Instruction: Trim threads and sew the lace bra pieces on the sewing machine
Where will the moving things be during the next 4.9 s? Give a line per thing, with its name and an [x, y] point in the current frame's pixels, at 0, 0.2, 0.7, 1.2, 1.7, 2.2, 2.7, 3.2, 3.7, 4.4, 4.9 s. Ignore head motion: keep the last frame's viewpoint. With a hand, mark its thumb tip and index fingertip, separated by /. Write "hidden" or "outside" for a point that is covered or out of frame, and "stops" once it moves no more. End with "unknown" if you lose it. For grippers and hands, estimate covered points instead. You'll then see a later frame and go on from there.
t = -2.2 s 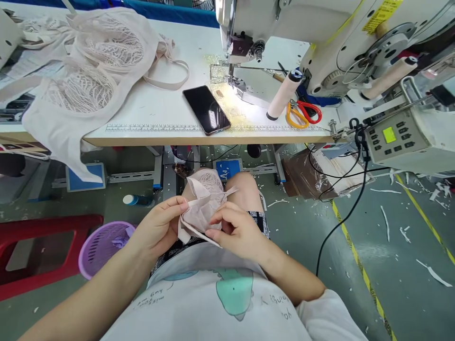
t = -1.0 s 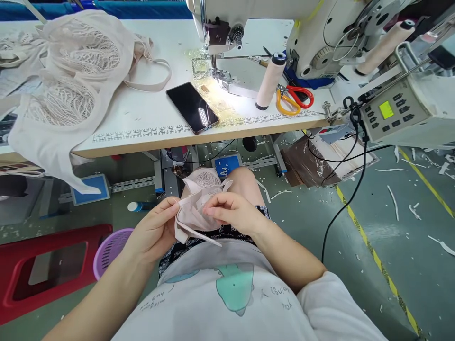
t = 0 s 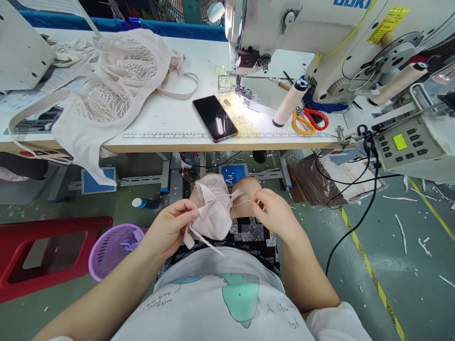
pale pink lace bra: [212, 208] [210, 208] [208, 211] [210, 210] [214, 215] [212, 214] [213, 211] [210, 198] [208, 205] [210, 217] [211, 212]
left hand: [203, 213]/[194, 214] [199, 212]/[191, 212] [199, 213]/[191, 214] [200, 211]/[191, 211] [208, 223]/[202, 221] [211, 222]/[202, 222] [214, 224]/[208, 220] [218, 206]/[208, 204] [214, 206]/[209, 201] [215, 210]/[209, 208] [211, 209]/[204, 210]
right hand: [254, 204]/[256, 210] [256, 212]/[256, 217] [263, 213]/[262, 218] [267, 211]/[269, 216] [226, 233]/[229, 235] [265, 220]/[264, 221] [223, 237]/[222, 238] [223, 213]/[222, 216] [218, 210]/[218, 212] [213, 205]/[212, 209] [213, 205]/[213, 207]

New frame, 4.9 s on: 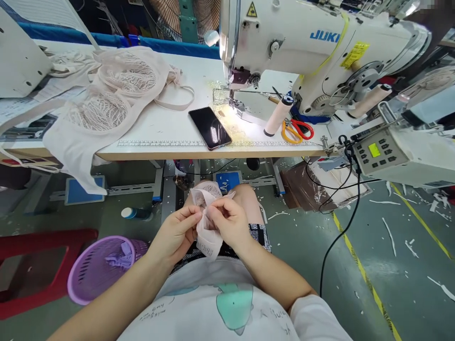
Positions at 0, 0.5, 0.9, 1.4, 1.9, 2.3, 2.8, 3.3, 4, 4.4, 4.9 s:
pale pink lace bra: [207, 218] [209, 219] [206, 217] [206, 213] [207, 213] [206, 212] [205, 213] [213, 210] [224, 188] [226, 186] [222, 193]
red and yellow scissors: [295, 130] [295, 130] [295, 130] [295, 130] [295, 130] [295, 130] [295, 130] [295, 130] [295, 130] [288, 126] [263, 213]
left hand: [207, 215]/[200, 217] [206, 212]/[198, 212] [203, 210]/[194, 212] [202, 212]/[194, 212] [203, 212]/[195, 213] [203, 212]/[194, 212] [201, 210]/[192, 211] [224, 208]/[222, 203] [233, 178]/[228, 185] [233, 181]/[225, 189] [226, 199]/[219, 205]
right hand: [209, 211]/[208, 213] [203, 214]/[201, 216] [205, 212]/[204, 216] [204, 213]/[204, 218] [205, 214]/[205, 219] [205, 214]/[205, 218] [206, 215]/[205, 218] [221, 197]/[221, 198] [257, 167]/[252, 167] [290, 125]/[294, 123] [272, 221]/[249, 216]

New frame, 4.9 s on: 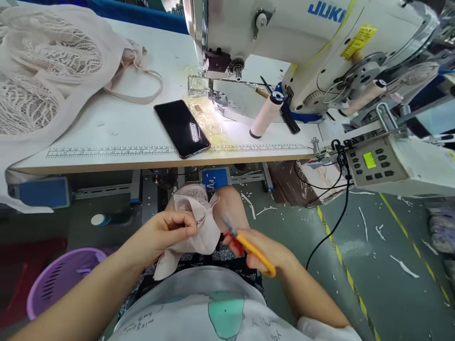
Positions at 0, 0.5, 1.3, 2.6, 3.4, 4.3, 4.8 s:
pale pink lace bra: [196, 223] [187, 237] [192, 228] [178, 236] [184, 257] [180, 255] [179, 252]
red and yellow scissors: [246, 245] [235, 255] [230, 245] [285, 125] stops
left hand: [199, 233]/[191, 239] [199, 252]/[192, 256] [204, 238]/[198, 242] [192, 245]/[191, 246] [184, 257]/[178, 247] [177, 255]/[171, 247] [178, 258]/[172, 247]
right hand: [256, 264]/[230, 244] [237, 283]/[224, 263] [224, 274]/[229, 253] [182, 241]/[184, 235] [189, 255]/[194, 256] [186, 254]/[191, 257] [185, 253]/[191, 256]

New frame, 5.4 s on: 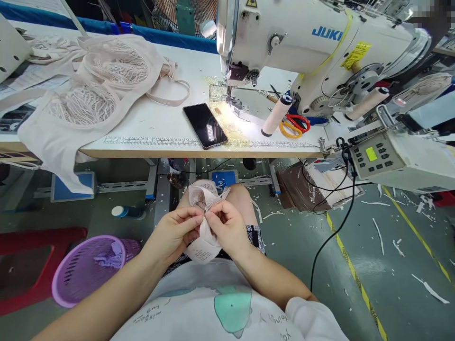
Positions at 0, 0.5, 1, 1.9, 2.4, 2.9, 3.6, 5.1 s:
pale pink lace bra: [203, 218] [209, 215] [214, 208] [214, 207] [214, 207] [214, 206] [209, 207] [213, 207]
left hand: [206, 219]/[201, 218] [209, 217]/[201, 214] [207, 218]/[201, 214] [208, 219]/[202, 215] [207, 218]/[201, 215] [209, 217]/[202, 214] [206, 221]/[201, 220] [206, 227]/[211, 223]
right hand: [207, 215]/[210, 217] [209, 215]/[210, 217] [208, 215]/[209, 218] [209, 216]/[210, 219] [208, 215]/[209, 218] [208, 214]/[209, 216] [211, 212]/[211, 214] [242, 205]/[235, 204]

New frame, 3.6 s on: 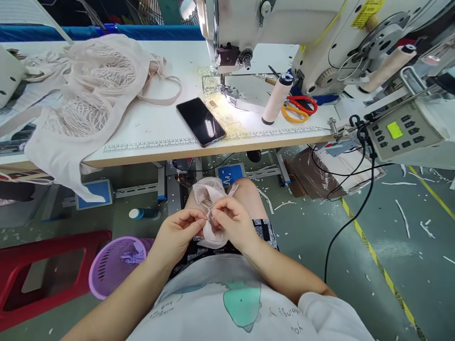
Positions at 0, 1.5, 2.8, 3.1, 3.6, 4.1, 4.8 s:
left hand: [209, 223]/[205, 221] [210, 228]/[214, 225] [215, 229]/[213, 232] [216, 232]/[209, 236] [212, 234]/[206, 236] [212, 228]/[204, 231] [221, 208]/[220, 201]
right hand: [214, 213]/[214, 215] [244, 204]/[238, 203] [211, 226]/[216, 227] [208, 209]/[213, 215] [223, 182]/[228, 188] [260, 175]/[258, 181] [260, 197]/[258, 197]

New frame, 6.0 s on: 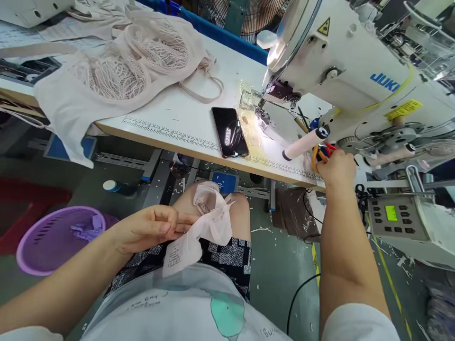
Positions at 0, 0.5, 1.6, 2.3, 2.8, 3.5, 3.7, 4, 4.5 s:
pale pink lace bra: [209, 218] [208, 221] [209, 223] hidden hidden [219, 208] stops
red and yellow scissors: [321, 157] [244, 248] [238, 259] [321, 149] [326, 128] stops
pale pink thread spool: [305, 144] [305, 144] [305, 144] [305, 144] [305, 144] [305, 144] [306, 133] [306, 128] [304, 134]
left hand: [178, 227]/[167, 238] [167, 267]/[164, 272] [169, 288]/[163, 300] unknown
right hand: [323, 162]/[336, 157] [235, 262]/[244, 251] [230, 272]/[245, 261] [316, 154]/[322, 152] [280, 169]/[272, 168] [361, 160]/[341, 159] [346, 134]/[332, 137] [336, 125]/[326, 130] [321, 127]/[316, 123]

